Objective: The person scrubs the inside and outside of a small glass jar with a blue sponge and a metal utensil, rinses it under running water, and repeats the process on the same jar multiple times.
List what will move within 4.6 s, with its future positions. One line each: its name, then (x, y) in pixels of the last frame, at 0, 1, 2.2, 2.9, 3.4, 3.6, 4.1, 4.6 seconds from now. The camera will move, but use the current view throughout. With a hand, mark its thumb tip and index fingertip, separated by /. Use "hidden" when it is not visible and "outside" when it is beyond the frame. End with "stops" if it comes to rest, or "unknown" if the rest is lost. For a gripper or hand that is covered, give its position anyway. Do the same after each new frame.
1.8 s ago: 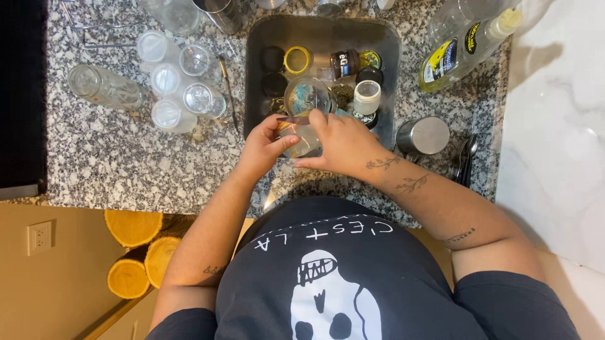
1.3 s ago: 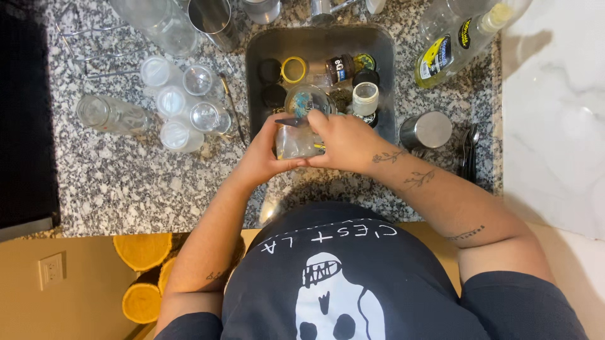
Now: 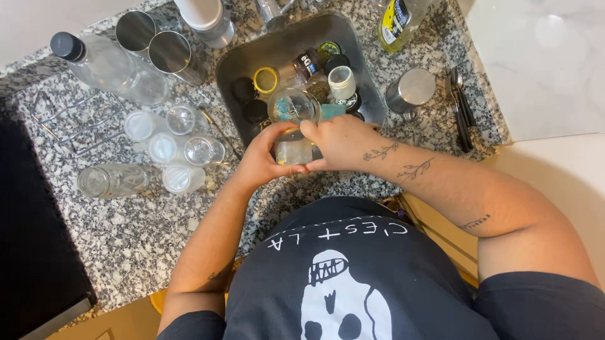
small glass jar with yellow rim: (293, 148) (292, 147) (286, 144) (282, 144) (282, 141) (282, 140) (286, 137) (288, 140)
left hand: (308, 170)/(298, 124) (306, 168)/(293, 126) (290, 161)/(275, 117) (296, 159)/(276, 121) (295, 154)/(276, 117) stops
right hand: (308, 168)/(302, 124) (307, 168)/(307, 123) (316, 130)/(307, 122) (300, 135)/(306, 136) (301, 133)/(306, 135) (300, 130)/(303, 132) (294, 159)/(307, 121) (297, 162)/(309, 127)

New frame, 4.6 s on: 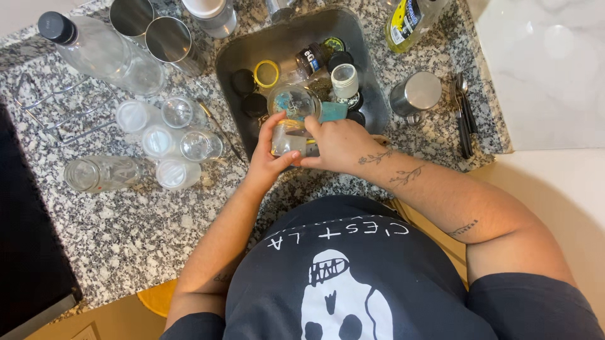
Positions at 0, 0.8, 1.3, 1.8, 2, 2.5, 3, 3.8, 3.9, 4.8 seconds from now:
small glass jar with yellow rim: (290, 139) (288, 137) (294, 152) (296, 156) (295, 154) (290, 135) (292, 137) (286, 136) stops
knife with wooden handle: (302, 133) (316, 111) (301, 129) (292, 131) (290, 131) (318, 107) (303, 117) (293, 134) (292, 135) (296, 120)
left hand: (298, 150)/(279, 112) (278, 141)/(277, 109) (278, 130)/(296, 122) (286, 133)/(300, 129) (283, 132)/(299, 126) (272, 137)/(280, 108) (295, 151)/(277, 109) (287, 144)/(275, 114) stops
right hand: (299, 161)/(312, 126) (321, 115)/(325, 117) (309, 178)/(301, 122) (305, 181)/(303, 135) (303, 179)/(301, 131) (325, 118)/(332, 122) (298, 162)/(318, 131) (297, 152)/(307, 136) (294, 151)/(304, 136) (291, 151)/(310, 130)

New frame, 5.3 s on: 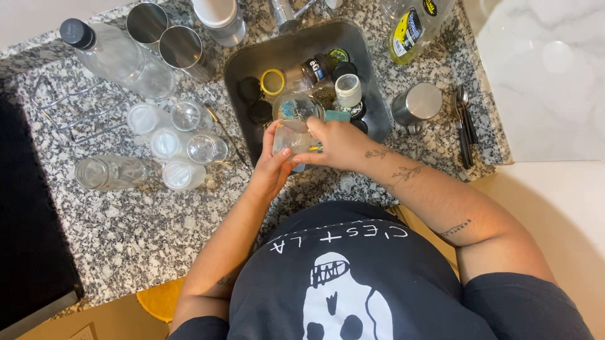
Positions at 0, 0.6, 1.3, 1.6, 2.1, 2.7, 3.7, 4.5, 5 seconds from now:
left hand: (287, 148)/(280, 122) (279, 144)/(277, 120) (271, 143)/(275, 121) (274, 147)/(275, 123) (272, 152)/(275, 117) (281, 152)/(272, 117) (283, 148)/(273, 112) stops
right hand: (295, 159)/(314, 137) (291, 152)/(309, 136) (288, 161)/(306, 136) (290, 163)/(308, 136) (315, 128)/(311, 127) (305, 142)/(308, 138) (307, 136)/(315, 133) (309, 135)/(312, 129) (309, 128)/(316, 126)

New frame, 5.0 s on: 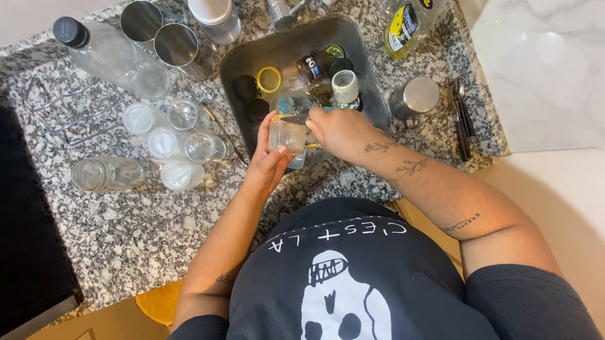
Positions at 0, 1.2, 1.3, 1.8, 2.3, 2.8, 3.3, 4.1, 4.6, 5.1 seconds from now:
small glass jar with yellow rim: (287, 135) (288, 136) (287, 136) (289, 137) (289, 136) (296, 150) (294, 148) (288, 151) (289, 148) (290, 145)
knife with wooden handle: (301, 119) (300, 123) (299, 137) (300, 128) (303, 124) (299, 128) (299, 124) (294, 131) (296, 127) (295, 126)
left hand: (285, 146)/(274, 113) (289, 148)/(273, 112) (290, 148)/(273, 113) (292, 150)/(276, 113) (289, 147)/(273, 110) (263, 127)/(291, 124) (270, 138)/(286, 122) (258, 130)/(285, 127) (259, 125)/(290, 133) (261, 119)/(292, 124)
right hand: (309, 125)/(316, 122) (309, 126)/(318, 125) (310, 139)/(312, 137) (310, 129)/(313, 128) (311, 131)/(314, 128) (299, 170)/(317, 138) (307, 128)/(311, 130) (303, 134)/(314, 138) (304, 131)/(315, 132) (302, 130)/(314, 131)

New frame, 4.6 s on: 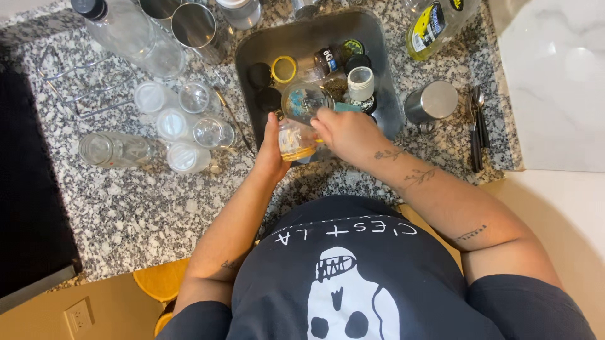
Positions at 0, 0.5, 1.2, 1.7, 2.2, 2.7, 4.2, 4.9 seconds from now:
small glass jar with yellow rim: (297, 141) (299, 138) (311, 146) (306, 144) (294, 136) stops
left hand: (269, 114)/(300, 125) (272, 108)/(303, 116) (280, 126)/(311, 128) (280, 122)/(303, 121) (263, 114)/(294, 119) (267, 115)/(296, 111) (276, 119)/(302, 117) (276, 116)/(296, 117)
right hand: (314, 124)/(325, 127) (313, 124)/(325, 125) (325, 127)/(334, 122) (323, 130)/(326, 120) (325, 116)/(326, 108) (319, 116)/(319, 111) (314, 128)/(313, 123) (315, 123)/(313, 117)

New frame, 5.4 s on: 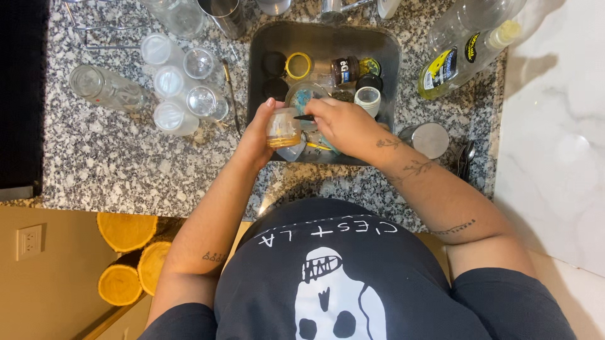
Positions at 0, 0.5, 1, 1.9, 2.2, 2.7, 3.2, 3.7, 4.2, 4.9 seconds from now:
knife with wooden handle: (308, 117) (300, 125) (298, 135) (299, 126) (298, 128) (297, 127) (295, 134) (293, 134) (295, 118) (293, 117)
left hand: (271, 101)/(284, 106) (275, 105)/(289, 111) (277, 109)/(289, 116) (280, 107)/(291, 117) (279, 108)/(290, 118) (278, 107)/(290, 118) (275, 106)/(287, 117) (272, 106)/(285, 115) (272, 105)/(290, 116) (274, 107)/(292, 118)
right hand: (316, 120)/(308, 114) (305, 127)/(307, 122) (303, 134)/(302, 131) (306, 127)/(304, 123) (304, 128)/(302, 125) (303, 126)/(297, 122) (299, 133)/(297, 132) (298, 134)/(294, 132) (301, 120)/(301, 115) (300, 118)/(295, 111)

